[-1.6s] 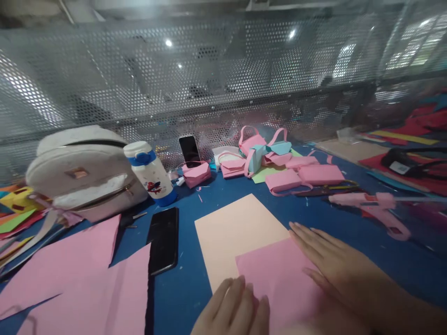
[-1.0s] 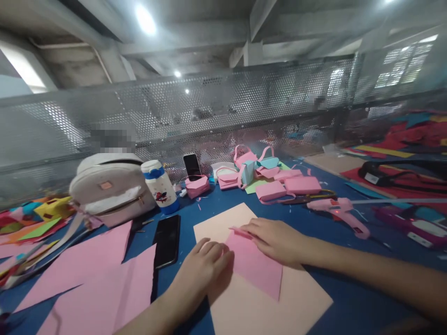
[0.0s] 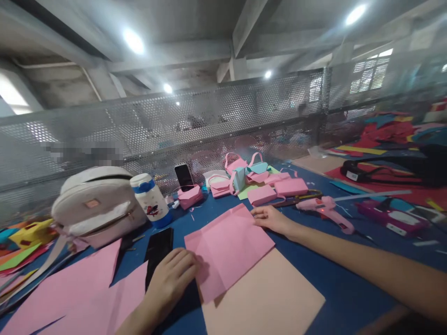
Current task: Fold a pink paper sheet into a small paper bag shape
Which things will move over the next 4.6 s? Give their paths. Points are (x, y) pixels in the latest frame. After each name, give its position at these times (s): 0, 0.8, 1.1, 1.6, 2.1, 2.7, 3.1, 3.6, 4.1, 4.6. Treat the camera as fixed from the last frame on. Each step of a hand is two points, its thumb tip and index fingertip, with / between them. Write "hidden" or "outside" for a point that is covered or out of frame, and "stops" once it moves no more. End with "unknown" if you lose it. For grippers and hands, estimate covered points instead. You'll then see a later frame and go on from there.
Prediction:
pink creased paper sheet: (228, 249) (228, 254) (228, 243) (212, 235) (214, 236) (218, 226) (215, 227) (216, 227) (218, 237) (221, 261)
left hand: (199, 267)/(203, 269) (190, 262)/(197, 263) (192, 262)/(194, 261) (184, 247)/(179, 242) (184, 247)/(180, 241) (186, 249)/(185, 230) (190, 253)/(191, 248) (193, 259)/(198, 261) (192, 259)/(197, 265) (182, 260)/(194, 259)
right hand: (248, 224)/(247, 219) (250, 228)/(241, 217) (251, 226)/(243, 231) (245, 239)/(244, 231) (243, 239)/(250, 235) (244, 233)/(248, 229) (245, 232)/(248, 230) (244, 234)/(240, 222) (245, 238)/(239, 223) (254, 232)/(239, 231)

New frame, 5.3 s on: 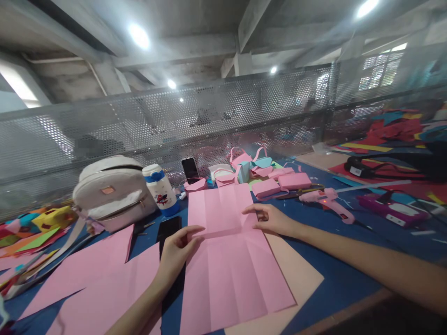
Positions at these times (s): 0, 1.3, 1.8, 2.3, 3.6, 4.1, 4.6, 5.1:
pink creased paper sheet: (229, 255) (253, 274) (245, 270) (233, 271) (247, 278) (244, 274) (239, 259) (244, 256)
left hand: (203, 236)/(202, 230) (232, 256)/(231, 228) (211, 252)/(204, 250) (209, 250)/(208, 253) (221, 302)/(217, 247) outside/(239, 288) (210, 301)/(230, 278) (226, 276)/(245, 252)
right hand: (253, 227)/(242, 215) (250, 232)/(248, 225) (257, 234)/(256, 222) (248, 272)/(221, 244) (265, 264)/(256, 227) (292, 330)/(253, 269) (283, 289)/(255, 273) (254, 257)/(236, 244)

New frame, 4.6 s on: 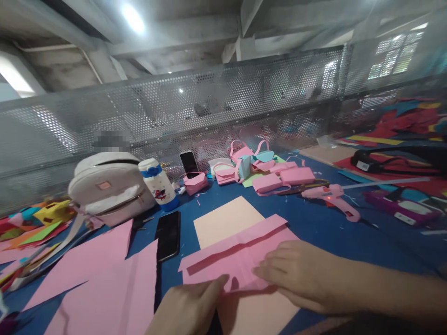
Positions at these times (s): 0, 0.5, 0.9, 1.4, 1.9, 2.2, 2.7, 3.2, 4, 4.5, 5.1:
pink creased paper sheet: (237, 258) (243, 255) (237, 252) (240, 256) (242, 251) (236, 245) (242, 256) (240, 255) (241, 254) (240, 259) (246, 273)
left hand: (207, 301)/(227, 277) (224, 274)/(244, 251) (224, 324)/(227, 264) outside/(221, 284) (233, 228)/(241, 231) (217, 208)/(215, 216) (216, 235)/(214, 233) (212, 238)/(204, 250) (209, 241)/(214, 235) (200, 249)/(223, 252) (225, 254)/(227, 243)
right hand: (283, 291)/(253, 274) (253, 256)/(235, 242) (278, 261)/(258, 236) (294, 268)/(275, 235) (280, 253)/(270, 255) (285, 219)/(282, 230) (260, 224)/(253, 218) (262, 228)/(262, 227) (257, 229)/(248, 225) (269, 229)/(252, 244) (257, 251)/(246, 237)

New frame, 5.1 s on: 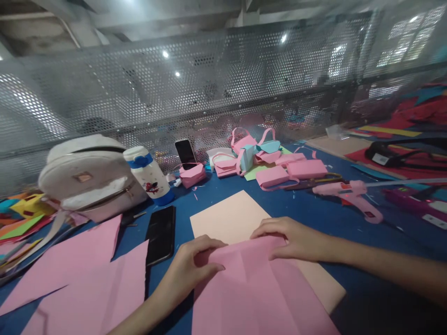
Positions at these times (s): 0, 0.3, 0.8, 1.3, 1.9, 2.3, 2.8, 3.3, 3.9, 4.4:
pink creased paper sheet: (253, 288) (254, 286) (248, 276) (239, 244) (228, 210) (230, 215) (232, 219) (226, 229) (220, 211) (219, 212)
left hand: (226, 264)/(228, 250) (224, 260)/(226, 238) (194, 266)/(196, 248) (193, 226)/(190, 213) (187, 211)/(185, 199) (187, 217)/(187, 207) (189, 219)/(191, 211) (183, 213)/(192, 208) (200, 164)/(203, 176) (204, 170)/(207, 175)
right hand: (266, 261)/(252, 242) (264, 250)/(253, 237) (286, 245)/(281, 234) (271, 213)/(266, 204) (262, 195)/(256, 182) (266, 198)/(260, 182) (267, 197)/(263, 190) (264, 195)/(260, 185) (208, 174)/(199, 171) (211, 175)/(205, 175)

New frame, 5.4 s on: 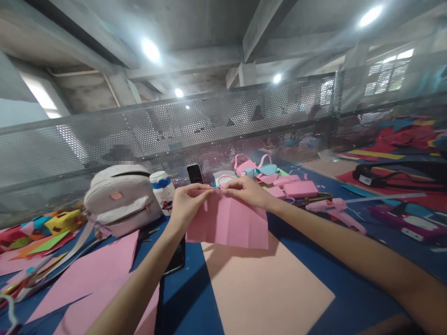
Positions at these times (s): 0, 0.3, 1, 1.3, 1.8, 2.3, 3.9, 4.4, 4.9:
pink creased paper sheet: (228, 221) (222, 210) (230, 217) (233, 220) (224, 215) (213, 215) (207, 254) (215, 216) hidden
left hand: (214, 190)/(213, 190) (207, 187)/(207, 187) (216, 199)/(220, 199) (216, 200)/(222, 201) (210, 197)/(214, 200) (202, 197)/(203, 201) (217, 219)/(218, 220) (199, 197)/(203, 199) unknown
right hand: (223, 192)/(224, 198) (226, 196)/(222, 192) (224, 199)/(223, 201) (225, 199)/(223, 202) (232, 196)/(232, 199) (245, 191)/(246, 195) (234, 247)/(204, 228) (239, 194)/(236, 197) unknown

